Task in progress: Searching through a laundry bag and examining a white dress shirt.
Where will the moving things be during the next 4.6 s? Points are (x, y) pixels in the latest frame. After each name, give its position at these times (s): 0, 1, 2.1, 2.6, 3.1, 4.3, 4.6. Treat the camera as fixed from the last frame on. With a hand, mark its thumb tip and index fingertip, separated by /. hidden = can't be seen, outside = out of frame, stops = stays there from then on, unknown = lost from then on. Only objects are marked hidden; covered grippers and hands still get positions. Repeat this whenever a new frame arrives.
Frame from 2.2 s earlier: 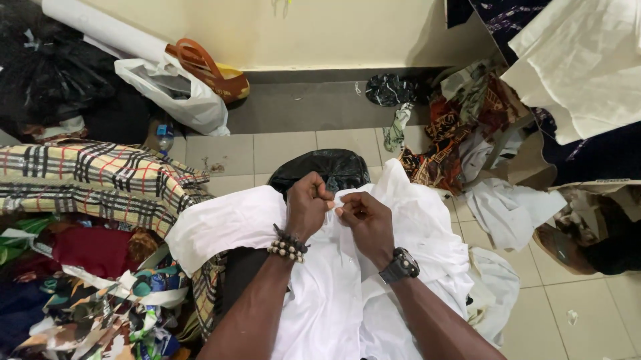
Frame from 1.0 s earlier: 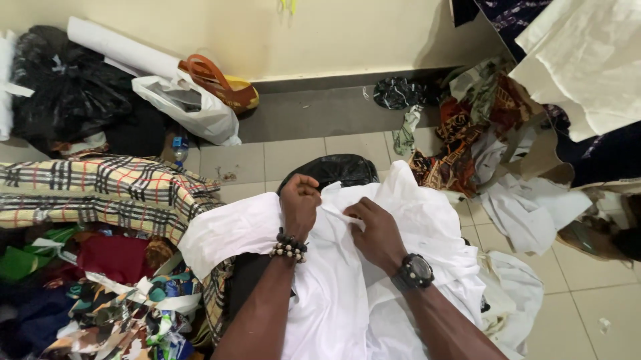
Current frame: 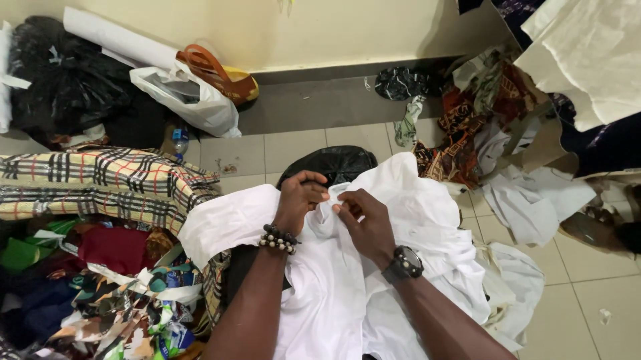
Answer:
left hand: (324, 194)/(322, 181) (333, 202)/(331, 188) (338, 201)/(336, 190) (326, 195)/(326, 175) (321, 187)/(315, 163) (334, 210)/(323, 162) (328, 207)/(323, 164)
right hand: (335, 209)/(341, 200) (340, 209)/(341, 208) (343, 206)/(347, 203) (348, 205)/(351, 199) (327, 216)/(336, 199) (345, 201)/(348, 202) (340, 204)/(344, 204)

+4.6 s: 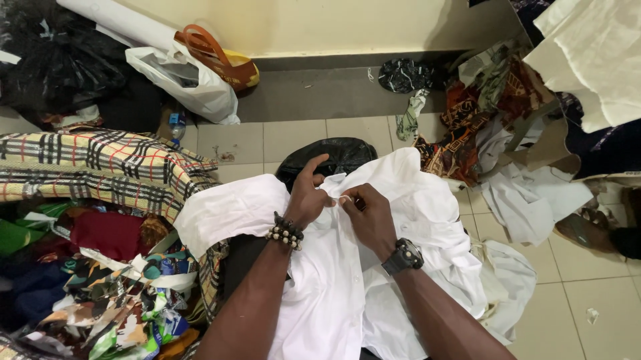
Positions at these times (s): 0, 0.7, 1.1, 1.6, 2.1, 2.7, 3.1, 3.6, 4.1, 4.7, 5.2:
left hand: (330, 201)/(326, 157) (333, 200)/(326, 159) (336, 202)/(328, 161) (331, 197)/(321, 157) (336, 198)/(330, 162) (333, 198)/(334, 164) (338, 198)/(337, 172) (334, 195)/(331, 171) (335, 196)/(333, 175) stops

